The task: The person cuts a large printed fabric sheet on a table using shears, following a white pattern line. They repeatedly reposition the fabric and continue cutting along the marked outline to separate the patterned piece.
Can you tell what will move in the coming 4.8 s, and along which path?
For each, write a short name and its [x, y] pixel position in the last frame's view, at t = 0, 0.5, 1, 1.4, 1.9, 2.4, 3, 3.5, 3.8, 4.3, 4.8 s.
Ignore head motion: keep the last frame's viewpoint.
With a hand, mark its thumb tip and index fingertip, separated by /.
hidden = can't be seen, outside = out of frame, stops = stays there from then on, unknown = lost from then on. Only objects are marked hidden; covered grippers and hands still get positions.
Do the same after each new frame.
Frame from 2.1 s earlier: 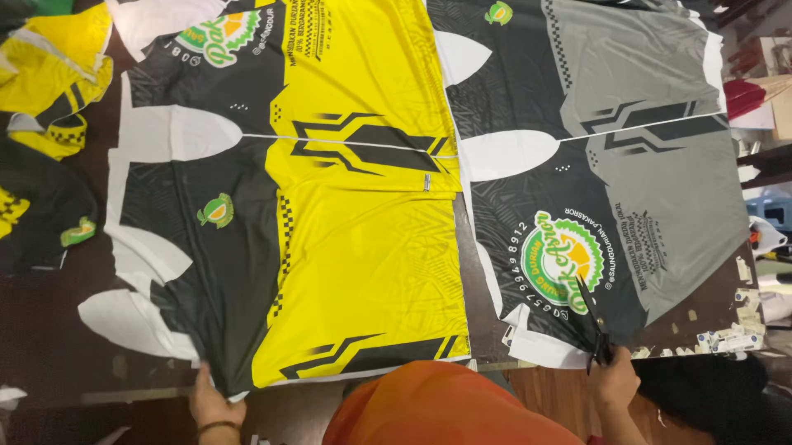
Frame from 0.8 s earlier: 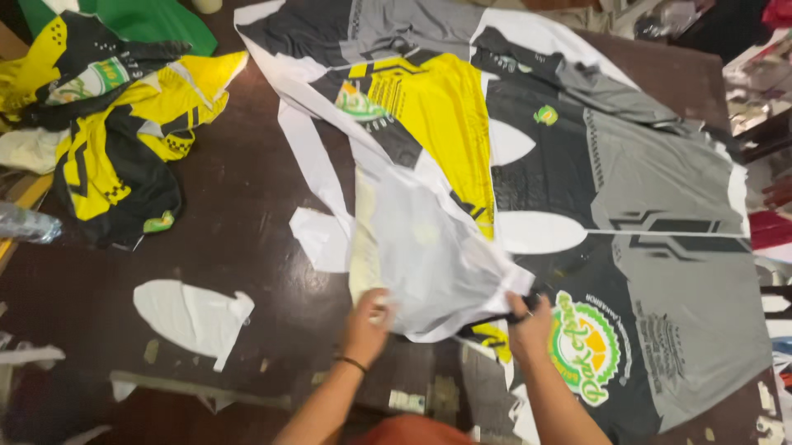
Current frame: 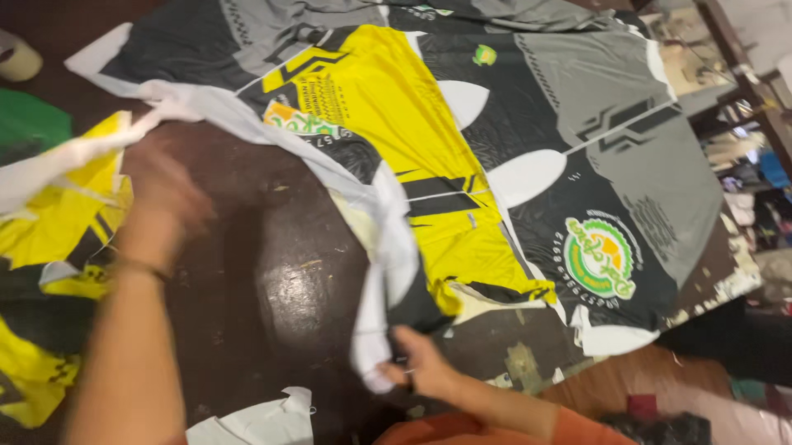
black shears: [401, 358] [508, 274] [520, 341] [578, 259] [534, 284] [496, 305] [537, 275] [538, 260] [533, 259] [531, 247] [529, 242]
large printed fabric sheet: [476, 179] [469, 195] [481, 197] [479, 181] [480, 175] [473, 177] [488, 186] [494, 182] [492, 183] [493, 183] [487, 164]
left hand: [151, 177]/[160, 193] [187, 428]/[154, 442] [349, 413]/[343, 404] [360, 383]/[336, 364] [286, 341]/[262, 325] [256, 370]/[219, 375] [363, 337]/[315, 312] [399, 337]/[338, 320] [399, 338]/[337, 321] [398, 339]/[337, 321] [450, 300]/[420, 278]
right hand: [383, 366]/[389, 347] [501, 298]/[511, 290] [549, 352]/[534, 336] [585, 284]/[596, 279] [525, 289]/[535, 287] [499, 331]/[493, 304] [534, 282]/[544, 303] [527, 259]/[527, 268] [526, 261]/[525, 271] [522, 247]/[527, 260] [517, 241]/[521, 252]

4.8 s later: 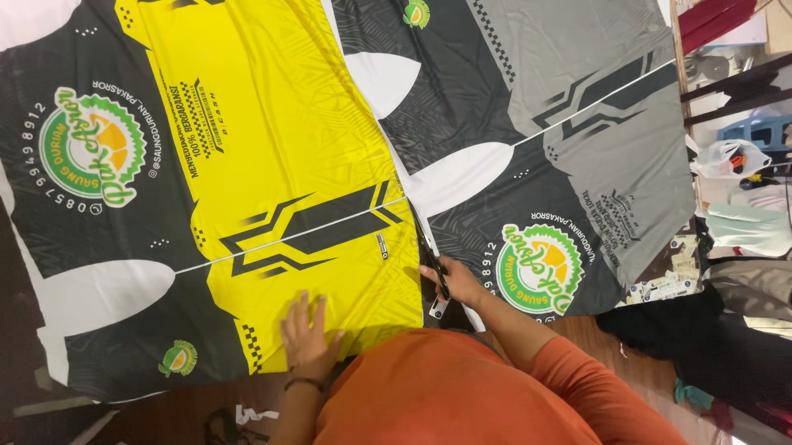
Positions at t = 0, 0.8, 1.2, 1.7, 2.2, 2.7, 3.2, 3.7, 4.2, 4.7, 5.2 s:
black shears: [437, 267] [462, 193] [457, 180] [446, 182] [434, 187] [417, 194] [405, 199] [387, 204] [370, 211] [360, 212] [351, 214]
left hand: [344, 326]/[323, 297] [393, 325]/[398, 304] [407, 332]/[405, 302] [411, 330]/[405, 302] [412, 330]/[407, 303] [410, 330]/[406, 304] [411, 328]/[406, 302] [406, 326]/[405, 305] [404, 322]/[403, 309] [341, 282]/[323, 259] [342, 280]/[323, 254]
right hand: [420, 268]/[430, 275] [471, 210]/[486, 201] [475, 195]/[486, 174] [463, 198]/[475, 179] [451, 202]/[463, 179] [430, 211]/[443, 190] [418, 216]/[432, 196] [403, 222]/[415, 203] [383, 226]/[398, 209] [374, 231]/[389, 213] [368, 232]/[384, 212]

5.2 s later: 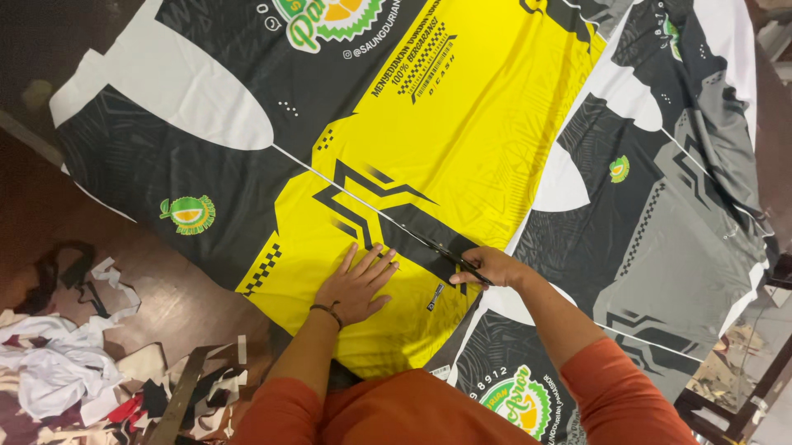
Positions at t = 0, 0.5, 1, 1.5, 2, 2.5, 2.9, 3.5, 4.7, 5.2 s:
black shears: [445, 253] [430, 245] [416, 238] [396, 227] [374, 216] [356, 203] [340, 195] [326, 184] [326, 120] [326, 117]
left hand: [391, 297]/[401, 263] [387, 297]/[399, 264] [386, 296]/[396, 264] [383, 296]/[393, 263] [379, 294]/[388, 262] [381, 293]/[388, 263] [371, 297]/[371, 268] [285, 209]/[278, 180] stops
right hand: [448, 282]/[470, 278] [431, 273]/[454, 271] [410, 261]/[435, 258] [395, 254]/[419, 251] [367, 242]/[394, 241] [347, 228]/[374, 229] [333, 219]/[360, 222] [318, 212]/[347, 214] [341, 142]/[352, 125] [340, 143]/[352, 125]

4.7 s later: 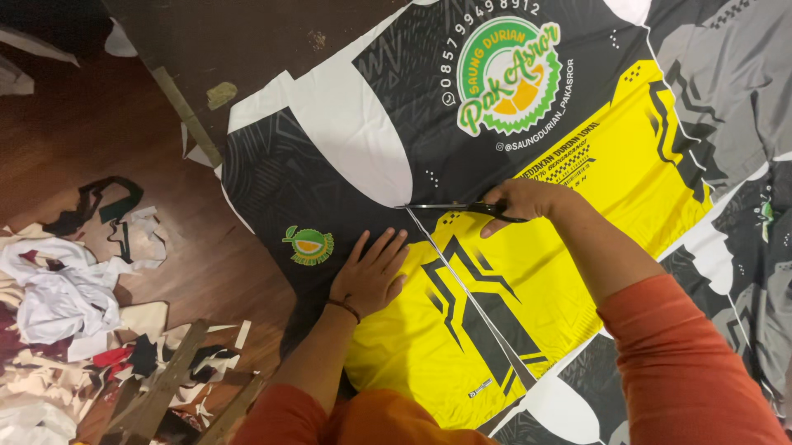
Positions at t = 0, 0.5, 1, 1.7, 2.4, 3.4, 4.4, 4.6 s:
black shears: [470, 209] [472, 207] [467, 216] [452, 231] [424, 237] [386, 235] [353, 208] [349, 206]
right hand: [481, 239]/[489, 220] [481, 239]/[490, 220] [472, 244]/[491, 228] [447, 257]/[471, 250] [417, 262]/[442, 260] [369, 255]/[391, 259] [332, 229]/[360, 238] [328, 223]/[355, 233]

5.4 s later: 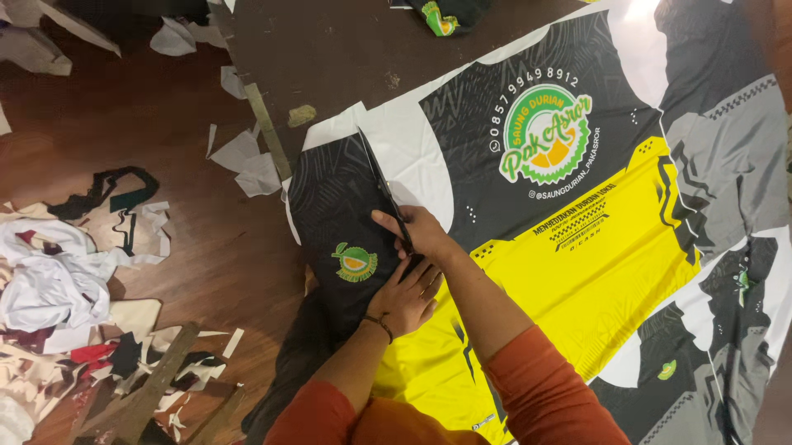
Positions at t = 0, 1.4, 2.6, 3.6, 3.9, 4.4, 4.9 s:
black shears: [392, 204] [473, 398] [555, 397] outside outside outside outside
yellow and black fabric panel: hidden [430, 292] [524, 270] [497, 316] stops
left hand: [438, 299]/[447, 272] [490, 275]/[503, 246] [450, 241]/[471, 208] [393, 441]/[386, 425] [399, 443]/[388, 424] [395, 443]/[385, 426] [393, 444]/[386, 430]
right hand: [369, 216]/[390, 234] [479, 423]/[486, 409] [528, 407]/[543, 414] outside outside outside outside

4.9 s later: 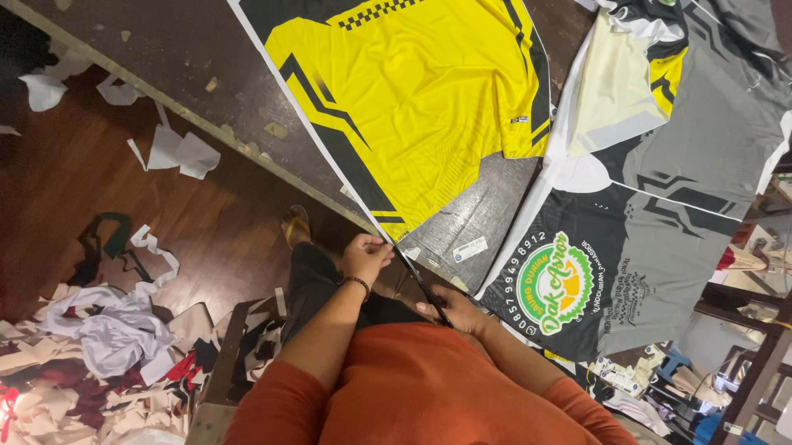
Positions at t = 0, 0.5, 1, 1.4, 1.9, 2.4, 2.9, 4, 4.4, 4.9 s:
black shears: [418, 279] [422, 281] [423, 282] [419, 277] [412, 273] [403, 269] [400, 269] [397, 259] [396, 257] [392, 249]
left hand: [392, 247]/[383, 242] [391, 246]/[381, 241] [391, 245]/[376, 241] [390, 248]/[374, 242] [383, 251]/[369, 245] [381, 255]/[373, 246] [377, 240]/[370, 238] [368, 234]/[366, 236] stops
right hand: [417, 308]/[427, 307] [420, 309]/[429, 314] [420, 310]/[431, 313] [414, 301]/[427, 303] [405, 294]/[420, 298] [388, 285]/[404, 290] [392, 288]/[405, 294] [391, 282]/[404, 287] [385, 275]/[399, 277] [378, 268]/[395, 272]

